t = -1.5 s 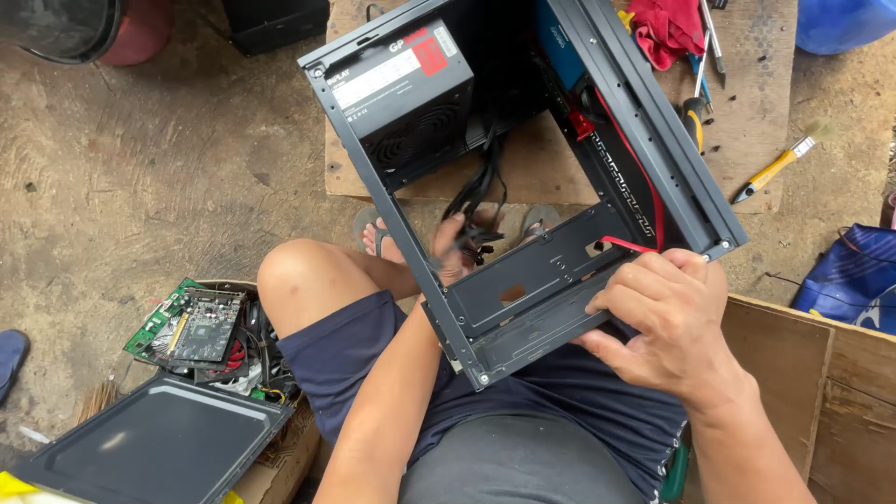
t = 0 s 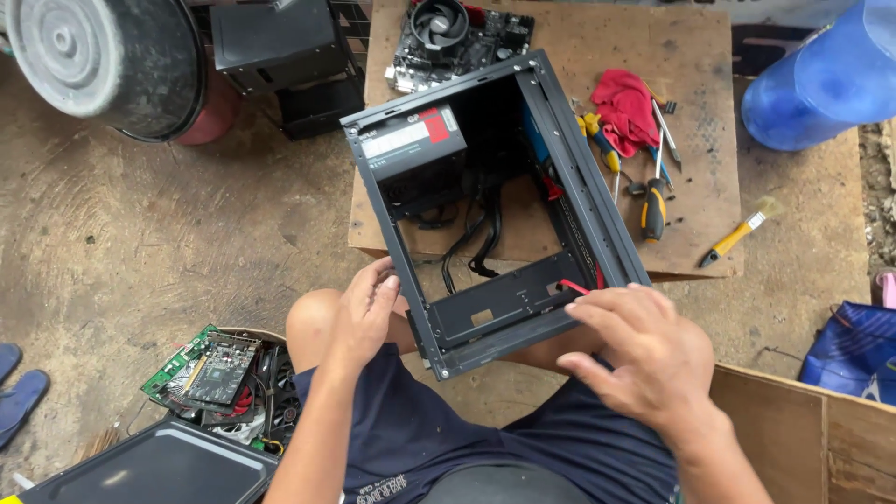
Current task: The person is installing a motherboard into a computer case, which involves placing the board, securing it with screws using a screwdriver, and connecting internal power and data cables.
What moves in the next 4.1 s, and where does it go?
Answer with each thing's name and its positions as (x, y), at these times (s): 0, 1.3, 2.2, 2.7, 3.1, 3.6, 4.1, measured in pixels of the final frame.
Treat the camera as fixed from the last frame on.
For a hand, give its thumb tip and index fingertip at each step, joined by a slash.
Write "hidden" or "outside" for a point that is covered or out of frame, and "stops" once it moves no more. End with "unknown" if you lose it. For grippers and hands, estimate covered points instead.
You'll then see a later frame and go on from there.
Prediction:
black computer case: (493, 213) (475, 195) (475, 195) (482, 199) (486, 213) (486, 223) (483, 221)
motherboard with CPU fan: (459, 45) (448, 57) (610, 277) (770, 497) (742, 453) (538, 274) (461, 253)
left hand: (392, 283)/(393, 263) (350, 249)/(348, 258) (368, 263)/(359, 274) (451, 319)/(387, 266) (438, 337)/(394, 265) (425, 353)/(405, 306) (401, 354)/(403, 314)
right hand: (562, 349)/(577, 305) (478, 52)/(421, 23) unknown

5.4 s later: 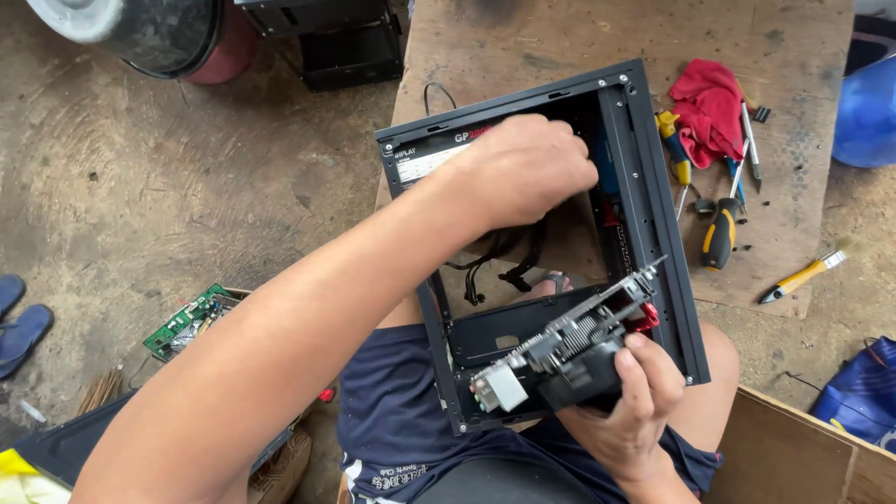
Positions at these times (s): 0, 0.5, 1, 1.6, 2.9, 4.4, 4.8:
motherboard with CPU fan: (567, 347) (554, 339) (544, 331) (545, 334) (511, 308) (486, 277) (487, 273)
flat black power cable: hidden hidden hidden (545, 222) (425, 208) (430, 135) (456, 244)
left hand: (567, 182)/(559, 187) (526, 233)/(514, 228) (511, 209)/(518, 198) (512, 205)/(511, 188) (489, 131)/(508, 104) (464, 141)/(460, 84) (389, 270)/(397, 261)
right hand: (560, 365)/(627, 353) (546, 366)/(612, 347) (547, 352)/(603, 340) (545, 352)/(600, 342) (530, 336)/(553, 264) (493, 291)/(504, 208) (508, 277)/(524, 210)

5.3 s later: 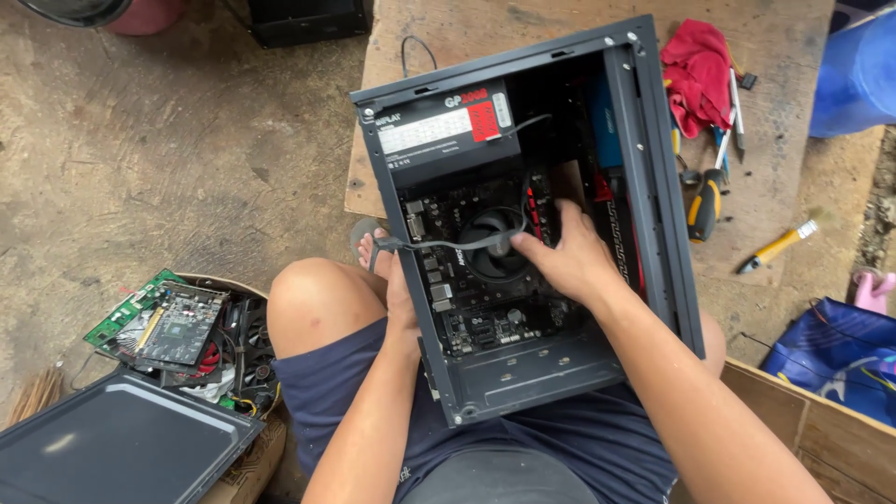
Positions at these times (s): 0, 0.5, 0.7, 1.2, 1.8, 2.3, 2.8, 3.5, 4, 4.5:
black computer case: (532, 224) (539, 230) (542, 232) (557, 245) (565, 255) (576, 253) (572, 245) (569, 245) (573, 245) (548, 250)
left hand: (403, 249)/(390, 236) (389, 240)/(407, 241) (390, 236)/(410, 231) (397, 233)/(421, 236) (401, 223)/(425, 208) (395, 233)/(423, 223) (385, 220)/(406, 244) (387, 218)/(399, 245) (390, 227)/(406, 249) (393, 223)/(415, 238)
right hand: (518, 241)/(561, 207) (528, 233)/(561, 205) (532, 232)/(561, 206) (521, 232)/(552, 206) (509, 238)/(544, 212) (505, 247)/(544, 217) (506, 242)/(540, 220) (502, 241)/(539, 221) stops

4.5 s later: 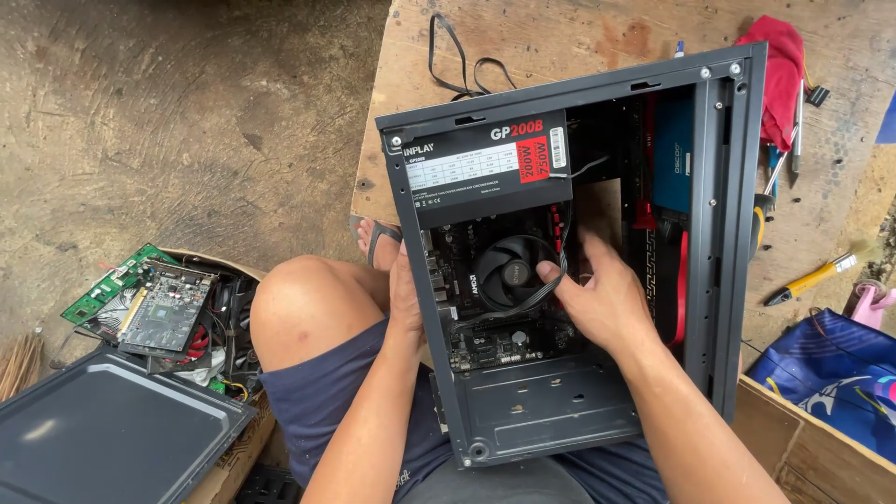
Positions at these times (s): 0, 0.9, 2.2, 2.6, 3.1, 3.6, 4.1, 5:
black computer case: (571, 259) (578, 258) (588, 259) (591, 259) (591, 260) (593, 260) (592, 259) (601, 259)
motherboard with CPU fan: (501, 286) (506, 288) (512, 289) (513, 290) (511, 287) (510, 287) (508, 287) (520, 291)
left hand: (413, 230)/(435, 246) (404, 235)/(430, 258) (406, 237)/(429, 269) (409, 237)/(431, 267) (406, 232)/(435, 268) (407, 233)/(437, 270) (409, 237)/(438, 274) (402, 233)/(437, 265)
right hand: (533, 269)/(577, 241) (534, 268)/(579, 243) (533, 269)/(578, 244) (533, 269)/(579, 247) (530, 267)/(579, 242) (528, 264)/(576, 243) (526, 266)/(575, 246) (552, 278)/(580, 235)

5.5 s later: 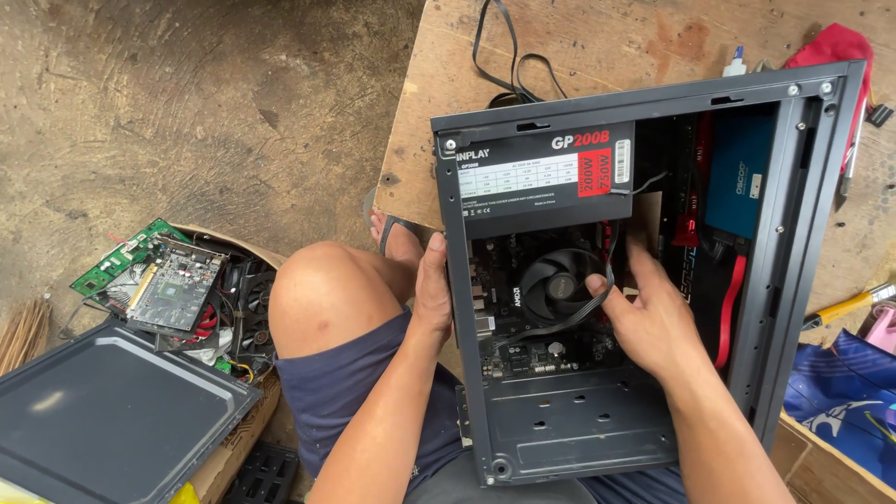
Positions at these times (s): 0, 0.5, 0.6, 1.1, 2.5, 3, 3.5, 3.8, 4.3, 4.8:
black computer case: (637, 277) (619, 273) (622, 271) (617, 270) (599, 266) (602, 269) (607, 262) (591, 244) (579, 254) (576, 256)
left hand: (434, 227)/(469, 254) (437, 226)/(465, 251) (438, 226)/(466, 251) (437, 226)/(462, 248) (429, 232)/(454, 237) (433, 231)/(459, 237) (435, 222)/(458, 246) (431, 219)/(442, 226) (400, 236)/(434, 226) (467, 293)/(463, 253)
right hand: (581, 281)/(617, 248) (573, 275)/(610, 245) (572, 277)/(611, 246) (571, 278)/(613, 248) (572, 278)/(613, 246) (574, 277)/(613, 244) (594, 292)/(638, 252) (606, 435)/(633, 363) (613, 472)/(626, 442) outside/(681, 486)

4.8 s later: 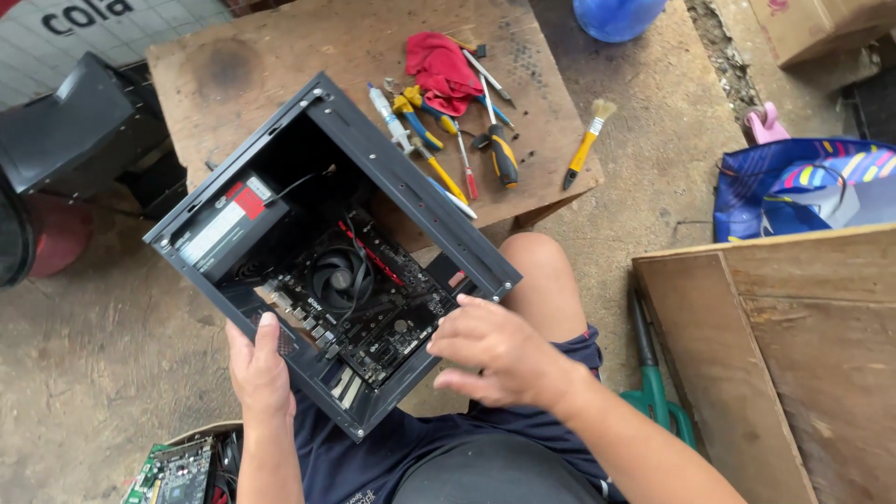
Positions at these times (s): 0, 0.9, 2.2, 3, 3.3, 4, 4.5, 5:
black and yellow screwdriver: (500, 147) (523, 150) (562, 155) (529, 155) (538, 162) (524, 456) (581, 437) (600, 399)
small screw: hidden hidden hidden hidden hidden (488, 458) (442, 435) (408, 401)
left hand: (266, 321)/(257, 301) (246, 344)/(193, 322) (233, 370)/(213, 350) (233, 365)/(211, 347) (231, 386)/(203, 366) (480, 460)/(486, 455) (435, 437)/(435, 433) (402, 412)/(404, 404)
right hand: (446, 371)/(438, 340) (525, 183)/(536, 166) (545, 140)/(540, 139) (525, 157)/(528, 153) (529, 169)/(528, 161) (502, 468)/(489, 461) (643, 378)/(624, 367) (661, 433)/(666, 351)

